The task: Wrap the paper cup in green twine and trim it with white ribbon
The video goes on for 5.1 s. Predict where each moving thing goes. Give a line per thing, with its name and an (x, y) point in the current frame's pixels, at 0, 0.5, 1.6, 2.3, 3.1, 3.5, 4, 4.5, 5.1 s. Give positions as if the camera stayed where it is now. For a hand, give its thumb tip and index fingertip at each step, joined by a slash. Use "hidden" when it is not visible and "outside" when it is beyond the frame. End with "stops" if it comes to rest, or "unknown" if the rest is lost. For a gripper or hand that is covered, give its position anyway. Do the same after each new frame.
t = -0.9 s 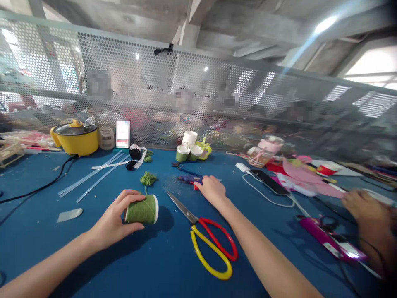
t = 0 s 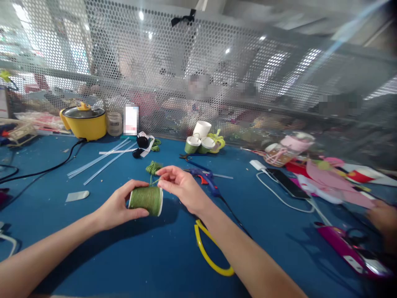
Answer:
paper cup wrapped in green twine: (146, 201) (147, 205) (150, 207) (144, 193) (145, 192) (151, 196) (156, 191) (147, 181) (175, 194)
left hand: (147, 210)/(148, 186) (148, 215)/(151, 190) (146, 220)/(154, 196) (145, 206)/(146, 183) (149, 202)/(148, 177) (153, 206)/(157, 177) (156, 201)/(160, 173) (151, 184)/(155, 166) (177, 204)/(179, 174)
right hand: (159, 183)/(159, 178) (159, 182)/(159, 179) (159, 188)/(159, 184) (162, 176)/(164, 184) (165, 177)/(162, 185) (161, 172)/(152, 182) (173, 161)/(165, 173) (170, 163)/(162, 176) (203, 158)/(198, 166)

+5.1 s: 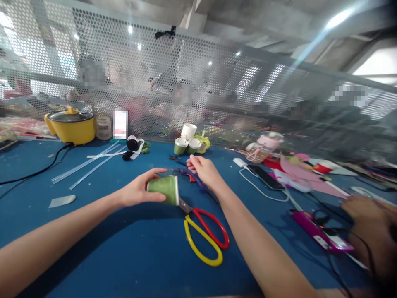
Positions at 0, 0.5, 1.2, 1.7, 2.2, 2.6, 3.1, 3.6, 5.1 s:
paper cup wrapped in green twine: (163, 190) (143, 197) (141, 194) (141, 196) (139, 194) (139, 196) stops
blue hot glue gun: (191, 173) (191, 173) (179, 162) (178, 172) (179, 184) (178, 186) (179, 187) (178, 183) (180, 193)
left hand: (166, 199)/(167, 172) (143, 208)/(154, 179) (141, 206)/(148, 180) (140, 205)/(149, 186) (138, 201)/(146, 185) (138, 203)/(147, 186) (138, 204)/(148, 188) stops
right hand: (189, 156)/(185, 164) (192, 177)/(193, 173) (175, 174)/(177, 176) (174, 184)/(181, 192) (176, 193)/(181, 203) (176, 194)/(178, 202) (176, 196)/(180, 204) (175, 192)/(180, 201) (178, 201)/(188, 211)

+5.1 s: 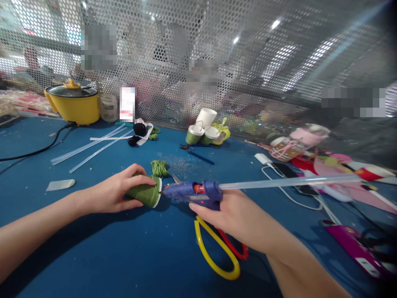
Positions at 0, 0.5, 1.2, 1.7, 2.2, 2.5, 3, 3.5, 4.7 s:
paper cup wrapped in green twine: (146, 191) (146, 192) (146, 193) (146, 192) (146, 192) (146, 192) (145, 183) (144, 183) (147, 189)
blue hot glue gun: (195, 192) (197, 183) (191, 177) (195, 183) (195, 193) (195, 193) (211, 155) (200, 161) (208, 167)
left hand: (142, 200)/(155, 184) (141, 202)/(155, 187) (141, 202)/(155, 188) (141, 202)/(155, 186) (141, 201)/(155, 185) (141, 201)/(155, 185) (143, 196)/(150, 171) (142, 195)/(148, 171) (146, 201)/(151, 173)
right hand: (192, 202)/(204, 214) (192, 193)/(199, 205) (187, 187)/(200, 200) (192, 193)/(194, 202) (192, 203)/(201, 215) (193, 203)/(203, 216) (203, 167)/(209, 174) (197, 163)/(201, 172) (170, 154)/(172, 160)

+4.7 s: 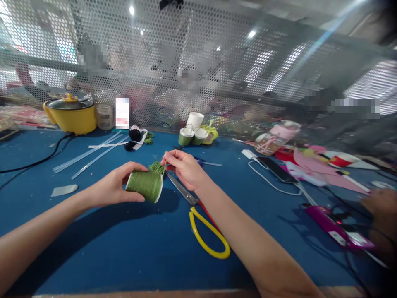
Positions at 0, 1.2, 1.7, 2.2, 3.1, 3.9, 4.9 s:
paper cup wrapped in green twine: (145, 185) (148, 185) (148, 184) (148, 185) (145, 175) (143, 188) (144, 192)
bundle of green twine: (156, 168) (156, 168) (156, 168) (156, 168) (156, 168) (156, 168) (164, 148)
left hand: (145, 196)/(148, 172) (145, 198)/(151, 175) (146, 197)/(150, 173) (147, 197)/(149, 173) (147, 193)/(146, 164) (144, 189)/(148, 174) (146, 195)/(150, 177)
right hand: (163, 154)/(166, 159) (158, 163)/(162, 167) (157, 165)/(161, 168) (156, 167)/(162, 170) (151, 179)/(153, 178) (160, 152)/(149, 173) (143, 139)/(152, 146)

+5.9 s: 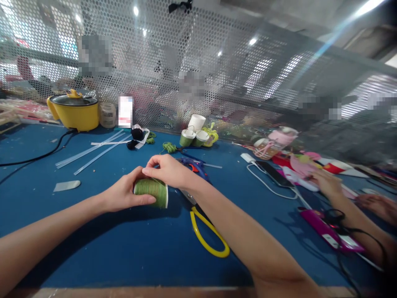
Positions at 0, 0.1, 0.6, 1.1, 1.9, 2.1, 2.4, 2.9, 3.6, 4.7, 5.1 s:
paper cup wrapped in green twine: (151, 193) (152, 192) (152, 191) (152, 190) (144, 184) (143, 184) (144, 185) stops
blue hot glue gun: (197, 165) (197, 165) (197, 165) (196, 162) (193, 180) (191, 183) (189, 183) (188, 187) (188, 183) stops
left hand: (154, 198)/(150, 181) (154, 197)/(150, 180) (154, 199)/(159, 172) (153, 200)/(159, 176) (146, 190)/(152, 172) (147, 191)/(151, 172) (146, 192)/(152, 173) (146, 193)/(152, 173) (146, 195)/(153, 175) stops
right hand: (144, 170)/(148, 174) (145, 172)/(149, 174) (189, 151)/(188, 154) (196, 171)/(198, 168) (186, 191)/(192, 200) (187, 194)/(192, 202) (187, 194)/(186, 198) (186, 197)/(188, 203) (187, 194)/(188, 199) (188, 191)/(186, 199) (186, 191)/(190, 196)

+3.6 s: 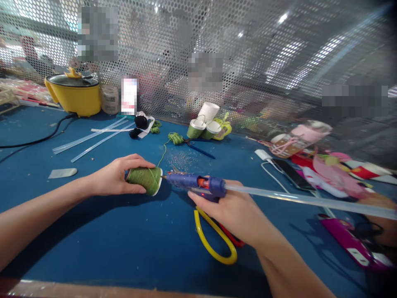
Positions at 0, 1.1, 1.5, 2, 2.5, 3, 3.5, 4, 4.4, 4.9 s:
blue hot glue gun: (198, 183) (199, 184) (198, 180) (199, 178) (198, 180) (196, 189) (195, 190) (199, 184) (198, 178) (194, 173)
right hand: (192, 193)/(194, 199) (195, 190)/(192, 199) (192, 188)/(196, 195) (193, 187)/(194, 194) (193, 189)/(196, 198) (194, 195)/(192, 204) (191, 197)/(195, 209) (195, 192)/(191, 195) (192, 187)/(196, 198) (189, 183)/(194, 192)

